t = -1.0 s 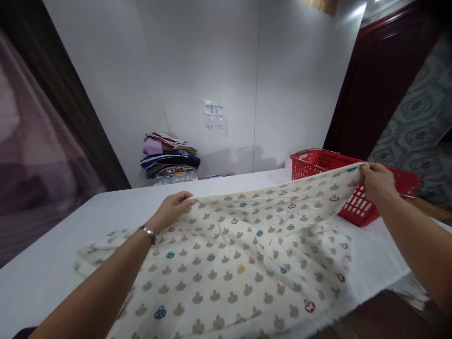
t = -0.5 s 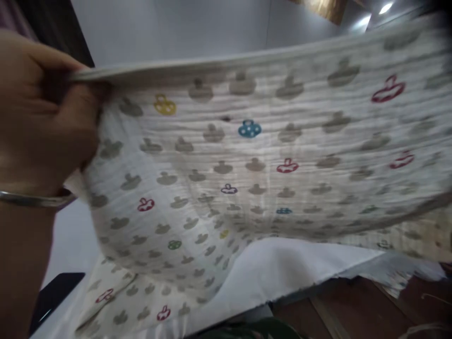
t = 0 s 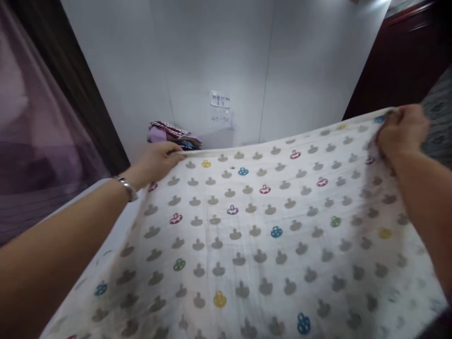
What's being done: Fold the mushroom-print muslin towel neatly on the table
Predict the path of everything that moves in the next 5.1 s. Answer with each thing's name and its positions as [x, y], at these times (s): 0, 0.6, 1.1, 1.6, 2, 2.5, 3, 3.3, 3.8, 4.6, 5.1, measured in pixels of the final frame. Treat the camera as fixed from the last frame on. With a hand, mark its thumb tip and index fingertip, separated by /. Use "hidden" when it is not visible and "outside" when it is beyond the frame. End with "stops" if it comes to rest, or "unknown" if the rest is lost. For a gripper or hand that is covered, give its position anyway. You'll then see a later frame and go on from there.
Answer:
mushroom-print muslin towel: [254, 240] [250, 236] [244, 231] [242, 226] [243, 223] [232, 224] [229, 225] [223, 226] [238, 238] [218, 251] [203, 254]
left hand: [186, 156]/[184, 154] [205, 189]/[203, 190] [204, 187]/[203, 188] [204, 187]/[201, 189] [201, 192]/[199, 188] [236, 287]/[243, 265] [245, 290]/[254, 274] [240, 299]/[249, 275] [193, 331]/[201, 300] [87, 328]/[96, 313] outside
right hand: [398, 111]/[400, 111] [293, 172]/[293, 172] unknown

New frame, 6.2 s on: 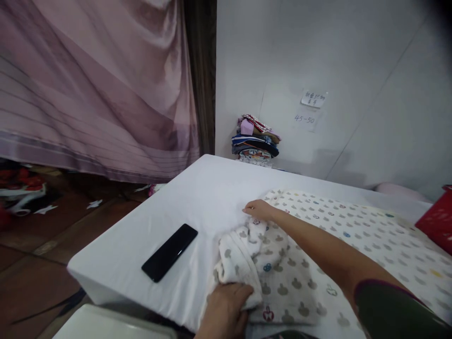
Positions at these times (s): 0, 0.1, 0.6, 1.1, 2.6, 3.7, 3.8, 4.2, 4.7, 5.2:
mushroom-print muslin towel: [325, 247] [326, 250] [336, 252] [332, 263] [351, 269] [371, 273] [372, 277] [367, 274] [368, 276] [373, 276]
left hand: [237, 315]/[254, 295] [238, 316]/[254, 297] [234, 312]/[252, 293] [234, 309]/[243, 290] outside/[277, 328] [252, 268]/[249, 249] [280, 266]/[277, 256] [301, 261]/[298, 262] [303, 262]/[301, 264] [306, 257]/[307, 264]
right hand: [244, 210]/[247, 214] [240, 214]/[248, 213] [259, 230]/[259, 224] [275, 208]/[274, 209] [349, 285]/[332, 263] [311, 247]/[308, 231] [304, 251]/[301, 233] [303, 261]/[301, 250] [312, 264]/[308, 258] [306, 271]/[300, 260]

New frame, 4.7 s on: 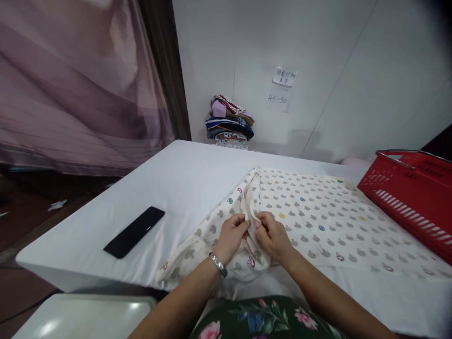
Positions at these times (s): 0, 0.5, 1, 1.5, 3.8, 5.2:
mushroom-print muslin towel: [297, 224] [299, 223] [303, 222] [305, 225] [324, 197] [311, 215]
left hand: [251, 223]/[250, 225] [251, 217]/[254, 223] [250, 215]/[245, 219] [221, 212]/[223, 215] [370, 241]/[376, 241] [279, 199]/[275, 200]
right hand: [258, 223]/[256, 219] [252, 229]/[250, 222] [248, 236]/[250, 216] [272, 206]/[270, 205] unknown

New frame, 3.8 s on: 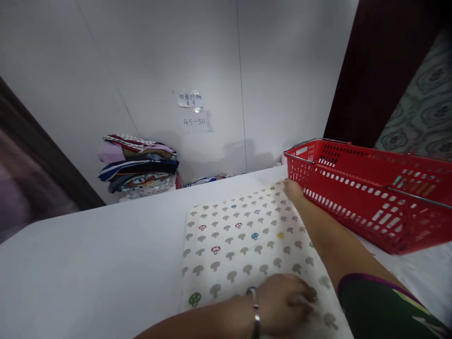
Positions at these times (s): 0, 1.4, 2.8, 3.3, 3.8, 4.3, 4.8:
mushroom-print muslin towel: [247, 247] [245, 280] [123, 163] outside outside outside outside
left hand: [312, 314]/[319, 305] [182, 289]/[186, 284] unknown

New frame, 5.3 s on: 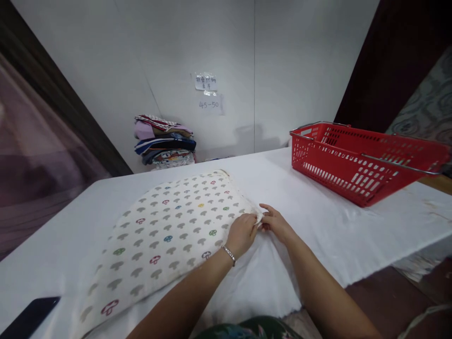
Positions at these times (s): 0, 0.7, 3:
mushroom-print muslin towel: [173, 231] [177, 230] [146, 171]
left hand: [255, 225]/[259, 222] [221, 243]/[230, 232] [5, 212]/[31, 198]
right hand: [261, 221]/[258, 206] [261, 217]/[260, 207] [259, 157]/[260, 150]

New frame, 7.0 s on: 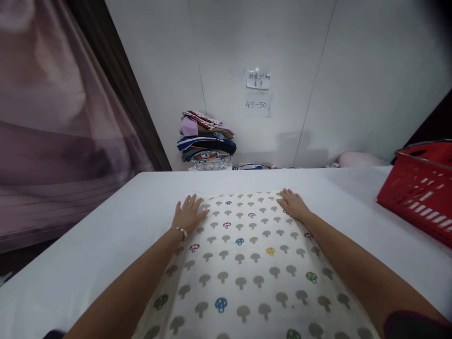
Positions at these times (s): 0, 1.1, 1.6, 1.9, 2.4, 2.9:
left hand: [205, 212]/[199, 201] [193, 195]/[185, 199] unknown
right hand: [279, 200]/[279, 193] [290, 191]/[290, 190] [285, 190]/[290, 194] [284, 188]/[289, 193] [285, 187]/[291, 194] [287, 187]/[291, 194]

